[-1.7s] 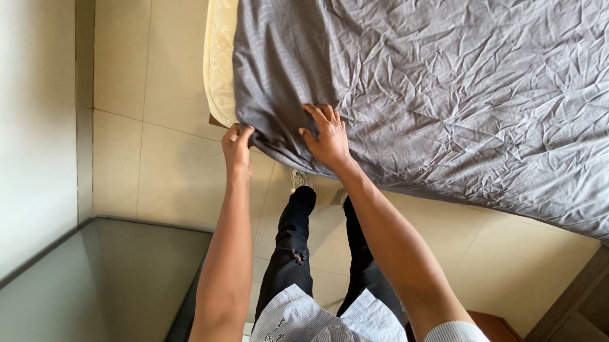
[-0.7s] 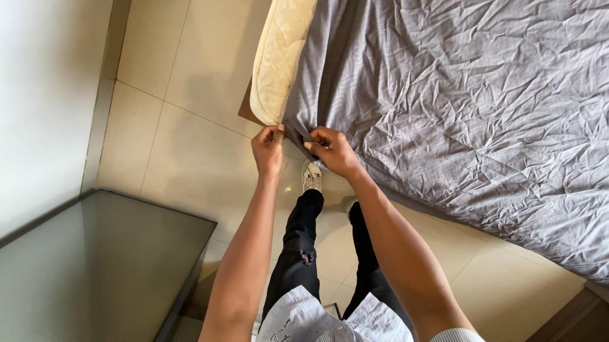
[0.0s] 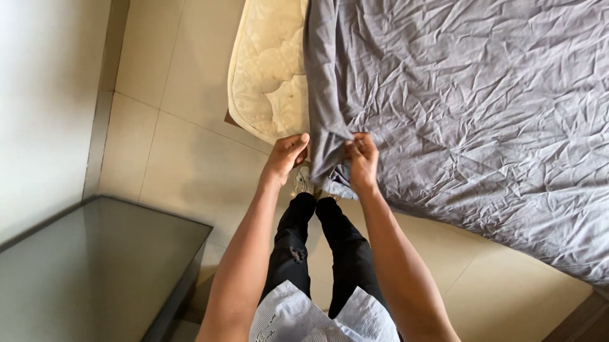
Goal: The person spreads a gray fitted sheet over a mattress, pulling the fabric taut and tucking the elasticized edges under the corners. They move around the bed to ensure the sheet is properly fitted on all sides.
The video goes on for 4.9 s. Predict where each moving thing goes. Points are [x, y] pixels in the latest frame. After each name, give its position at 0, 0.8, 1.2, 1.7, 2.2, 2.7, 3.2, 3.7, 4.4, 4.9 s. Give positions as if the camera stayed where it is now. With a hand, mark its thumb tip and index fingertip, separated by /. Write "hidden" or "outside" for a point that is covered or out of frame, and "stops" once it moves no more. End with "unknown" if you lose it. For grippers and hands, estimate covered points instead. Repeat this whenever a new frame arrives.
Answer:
gray fitted sheet: [466, 114] [457, 118] [439, 114] [420, 109] [429, 105] [407, 110] [414, 100] [426, 106] [407, 108] [414, 116]
left hand: [307, 140]/[304, 151] [276, 127]/[277, 129] [272, 113]/[279, 108] [246, 119]/[243, 119] [228, 112]/[227, 118] [208, 116]/[205, 122] [262, 146]/[266, 145] [274, 117]/[280, 116] [223, 122]/[223, 130] [224, 115]/[228, 122]
right hand: [346, 139]/[349, 139] [330, 132]/[333, 132] [260, 148]/[262, 147] [238, 154]/[234, 140] [270, 138]/[267, 121] [273, 139]/[275, 121] [278, 125]/[271, 122] [308, 125]/[294, 119] [251, 131]/[254, 119] [246, 143]/[245, 125]

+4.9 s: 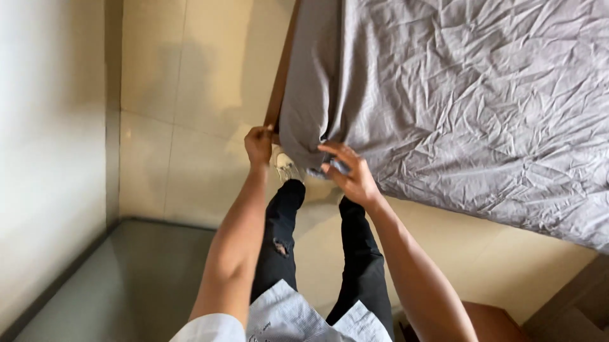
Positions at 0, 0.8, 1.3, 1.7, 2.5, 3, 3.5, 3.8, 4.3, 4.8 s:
gray fitted sheet: [457, 109] [447, 104] [461, 90] [458, 98] [472, 86] stops
left hand: [269, 131]/[272, 138] [283, 136]/[284, 139] [277, 135]/[283, 134] [271, 134]/[273, 135] [374, 171]/[388, 151] [447, 212]/[471, 199] [524, 242]/[533, 233] [573, 263]/[576, 257] outside outside
right hand: [322, 177]/[318, 156] [352, 132]/[349, 126] [371, 136]/[372, 127] [351, 132]/[354, 119] [395, 178]/[404, 166] [413, 244]/[421, 226] [549, 261]/[571, 252] [568, 281]/[570, 269] outside outside

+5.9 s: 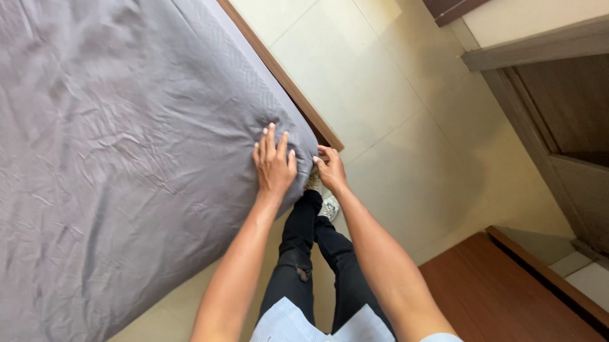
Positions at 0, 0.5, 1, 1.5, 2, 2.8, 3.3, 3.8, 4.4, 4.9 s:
gray fitted sheet: [138, 157] [105, 144] [85, 141] [152, 161] [152, 161] [152, 161] [152, 161] [152, 161] [152, 161] outside
left hand: [292, 153]/[284, 133] [286, 153]/[283, 133] [264, 135]/[249, 117] [303, 68]/[295, 65] outside outside outside outside outside outside
right hand: [314, 155]/[316, 145] [323, 150]/[325, 149] [319, 147]/[317, 142] [372, 43]/[366, 41] outside outside outside outside outside outside

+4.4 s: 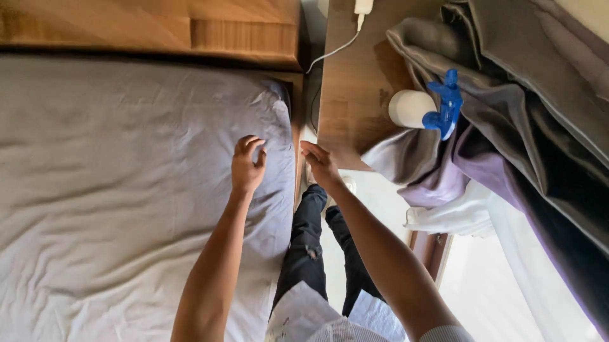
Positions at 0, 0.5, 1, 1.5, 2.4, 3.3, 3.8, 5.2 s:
gray fitted sheet: [143, 199] [141, 171] [142, 172] [142, 176] [147, 223] [150, 195] [145, 186] [130, 175]
left hand: [263, 148]/[261, 140] [246, 92]/[243, 76] [259, 84]/[260, 82] [262, 99]/[261, 80] [269, 99]/[269, 84] [270, 96]/[272, 83] [268, 97]/[271, 85] [219, 95]/[211, 79]
right hand: [307, 152]/[302, 144] [288, 120]/[286, 119] [287, 109]/[285, 109] [286, 95]/[293, 91] [284, 103]/[291, 95] [285, 97]/[291, 93] [286, 103]/[285, 83] [290, 97]/[286, 84]

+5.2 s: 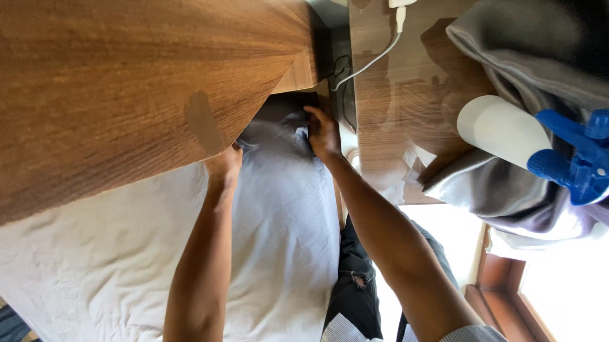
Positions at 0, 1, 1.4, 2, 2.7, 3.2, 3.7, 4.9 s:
gray fitted sheet: [162, 256] [162, 230] [173, 234] [177, 247] [180, 232] [179, 229] [183, 223] [189, 223]
left hand: [232, 139]/[219, 124] [211, 121]/[202, 113] [266, 135]/[256, 121] [264, 132]/[238, 115] [299, 150]/[290, 123] [304, 156]/[296, 131] [305, 156]/[306, 135] [287, 164]/[279, 155]
right hand: [313, 120]/[306, 106] [319, 124]/[306, 105] [316, 104]/[311, 96] [311, 103]/[317, 86] [312, 110]/[313, 104] [323, 109]/[320, 92] [319, 116]/[322, 119] [320, 114]/[315, 112]

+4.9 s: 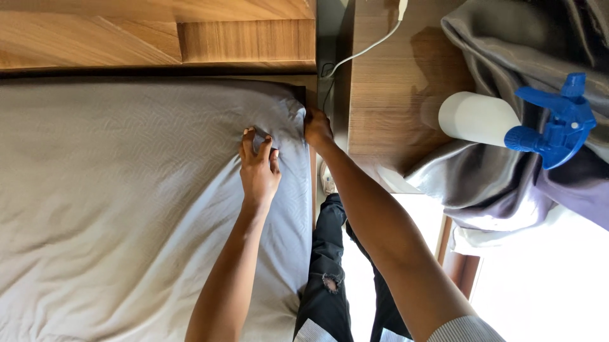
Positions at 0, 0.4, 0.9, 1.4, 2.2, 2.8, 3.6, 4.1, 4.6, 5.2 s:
gray fitted sheet: [152, 209] [145, 210] [157, 215] [162, 209] [174, 193] [170, 193] [158, 192] [156, 197] [152, 199] [138, 212]
left hand: [276, 150]/[270, 139] [287, 164]/[279, 156] [288, 166]/[278, 157] [284, 153]/[274, 132] [288, 154]/[279, 133] [290, 160]/[283, 140] [282, 141]/[271, 124] [283, 145]/[272, 124] [292, 147]/[282, 120] [292, 158]/[272, 130]
right hand: [308, 114]/[303, 113] [307, 107]/[301, 96] [321, 87]/[313, 95] [310, 91]/[309, 89] [314, 94]/[314, 90] [313, 96]/[311, 91] [311, 83]/[309, 91] [306, 79]/[300, 83] [297, 97]/[289, 80] [294, 80]/[290, 71]

